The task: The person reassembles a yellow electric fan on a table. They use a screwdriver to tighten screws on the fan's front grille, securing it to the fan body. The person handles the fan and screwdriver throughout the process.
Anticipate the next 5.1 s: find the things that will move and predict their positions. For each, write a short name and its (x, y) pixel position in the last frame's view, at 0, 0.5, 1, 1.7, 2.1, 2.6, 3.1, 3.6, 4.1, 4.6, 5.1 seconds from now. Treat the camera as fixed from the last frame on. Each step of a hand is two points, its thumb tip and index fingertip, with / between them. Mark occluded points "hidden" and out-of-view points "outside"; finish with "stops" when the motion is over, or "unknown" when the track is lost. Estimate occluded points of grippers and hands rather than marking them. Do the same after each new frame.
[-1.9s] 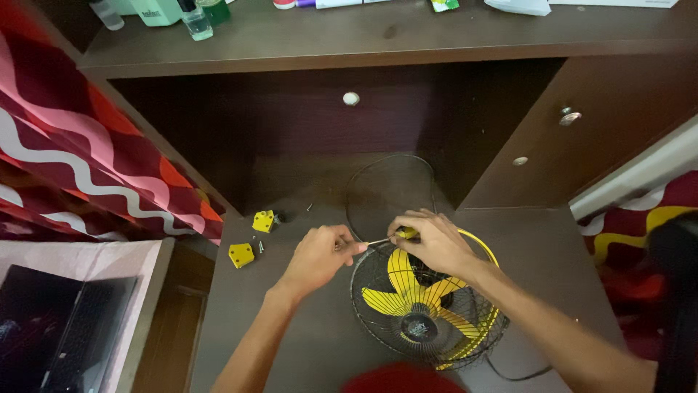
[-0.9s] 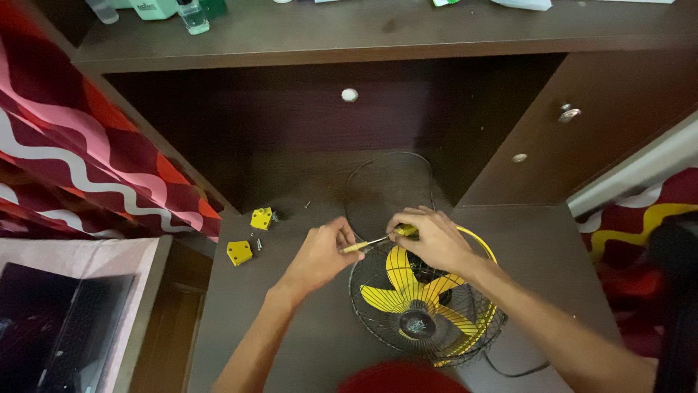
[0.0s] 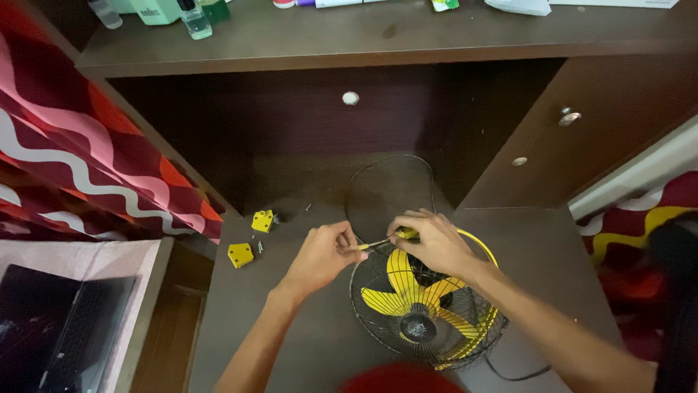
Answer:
left hand: (366, 257)/(350, 253) (368, 261)/(351, 247) (366, 250)/(354, 257) (367, 255)/(355, 250) (368, 252)/(360, 258) (369, 250)/(365, 259) (371, 257)/(357, 257) (369, 246)/(365, 259) (374, 259)/(353, 255) (370, 245)/(361, 262) (370, 262)/(360, 256)

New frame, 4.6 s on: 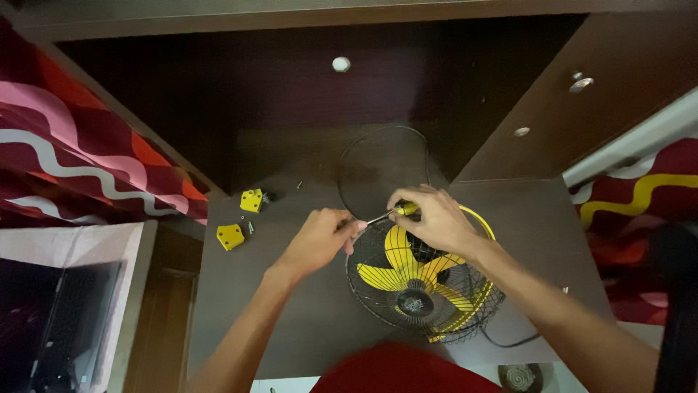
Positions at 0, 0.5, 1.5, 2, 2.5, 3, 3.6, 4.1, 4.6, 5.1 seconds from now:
left hand: (364, 223)/(354, 240) (364, 240)/(353, 234) (361, 227)/(358, 235) (362, 234)/(348, 231) (365, 236)/(348, 230) (362, 227)/(352, 230) (362, 236)/(350, 233) (368, 229)/(350, 234) (365, 227)/(353, 228) (358, 236)/(344, 225)

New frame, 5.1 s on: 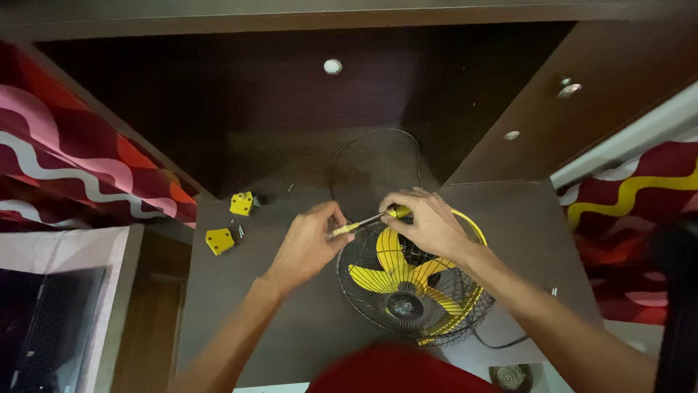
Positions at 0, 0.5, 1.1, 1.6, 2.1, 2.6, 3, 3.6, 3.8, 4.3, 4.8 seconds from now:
left hand: (352, 240)/(338, 229) (358, 233)/(344, 232) (354, 227)/(348, 236) (354, 224)/(351, 231) (355, 237)/(351, 227) (352, 228)/(351, 235) (351, 238)/(344, 230) (355, 242)/(342, 227) (355, 237)/(342, 229) (354, 223)/(346, 231) (351, 230)/(343, 230)

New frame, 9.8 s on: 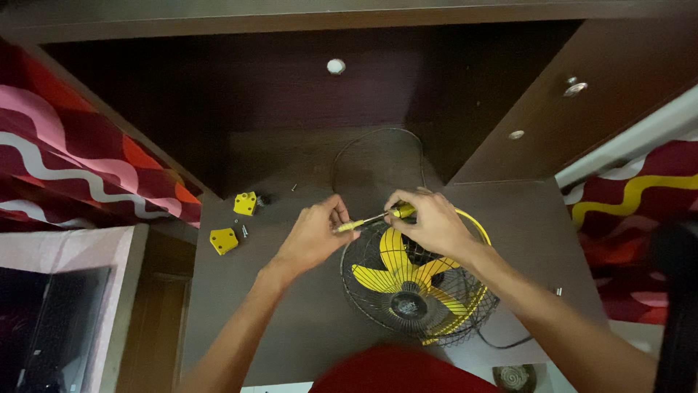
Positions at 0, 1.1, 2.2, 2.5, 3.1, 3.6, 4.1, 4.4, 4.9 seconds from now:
left hand: (358, 236)/(345, 226) (361, 222)/(351, 230) (359, 221)/(352, 239) (356, 218)/(351, 240) (355, 231)/(348, 230) (348, 238)/(342, 224) (351, 224)/(346, 229) (350, 233)/(342, 223) (339, 216)/(335, 221)

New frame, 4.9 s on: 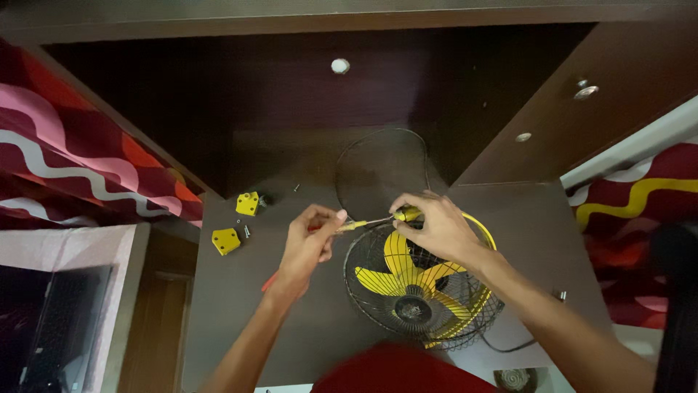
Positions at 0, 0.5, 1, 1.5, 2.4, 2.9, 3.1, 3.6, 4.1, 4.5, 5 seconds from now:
left hand: (342, 217)/(339, 223) (341, 222)/(336, 223) (352, 238)/(339, 228) (350, 230)/(349, 242) (351, 234)/(344, 222) (347, 224)/(347, 239) (355, 230)/(348, 213) (354, 221)/(349, 231) (349, 215)/(345, 225) (350, 213)/(343, 210) (343, 209)/(340, 202)

